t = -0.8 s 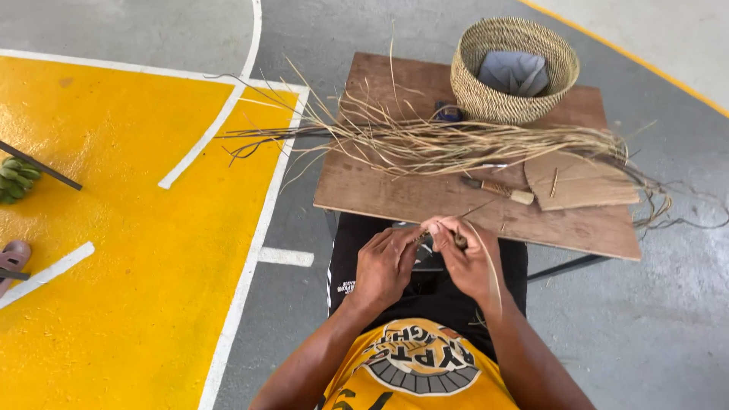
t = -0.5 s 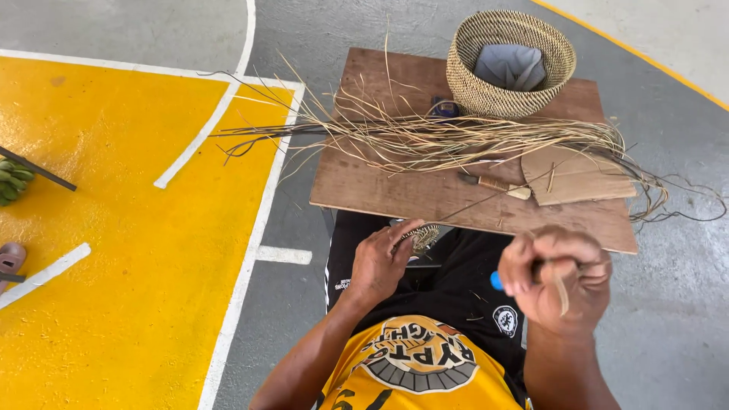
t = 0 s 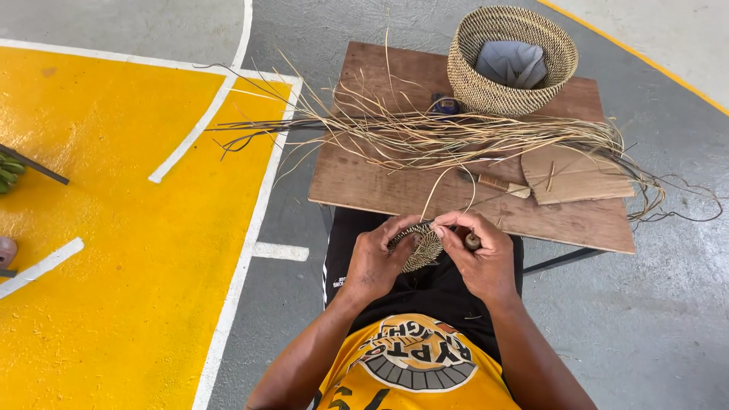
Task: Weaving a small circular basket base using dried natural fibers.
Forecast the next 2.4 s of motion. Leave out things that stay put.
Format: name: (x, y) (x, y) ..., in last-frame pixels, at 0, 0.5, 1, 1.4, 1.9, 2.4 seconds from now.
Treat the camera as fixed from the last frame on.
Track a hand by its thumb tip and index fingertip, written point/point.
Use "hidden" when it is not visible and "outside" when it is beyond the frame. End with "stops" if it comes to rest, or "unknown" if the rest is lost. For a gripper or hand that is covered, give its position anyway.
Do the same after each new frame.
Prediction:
small woven basket base: (417, 245) (419, 241) (428, 243) (431, 237) (424, 221) (421, 218)
single pale weaving fiber strand: (451, 169) (454, 186) (471, 197) (488, 203) (451, 295) (436, 278)
left hand: (415, 240)/(417, 218) (420, 239)/(423, 216) (426, 238)/(430, 215) (432, 240)/(435, 216) (426, 236)/(429, 226) (429, 241)/(432, 233)

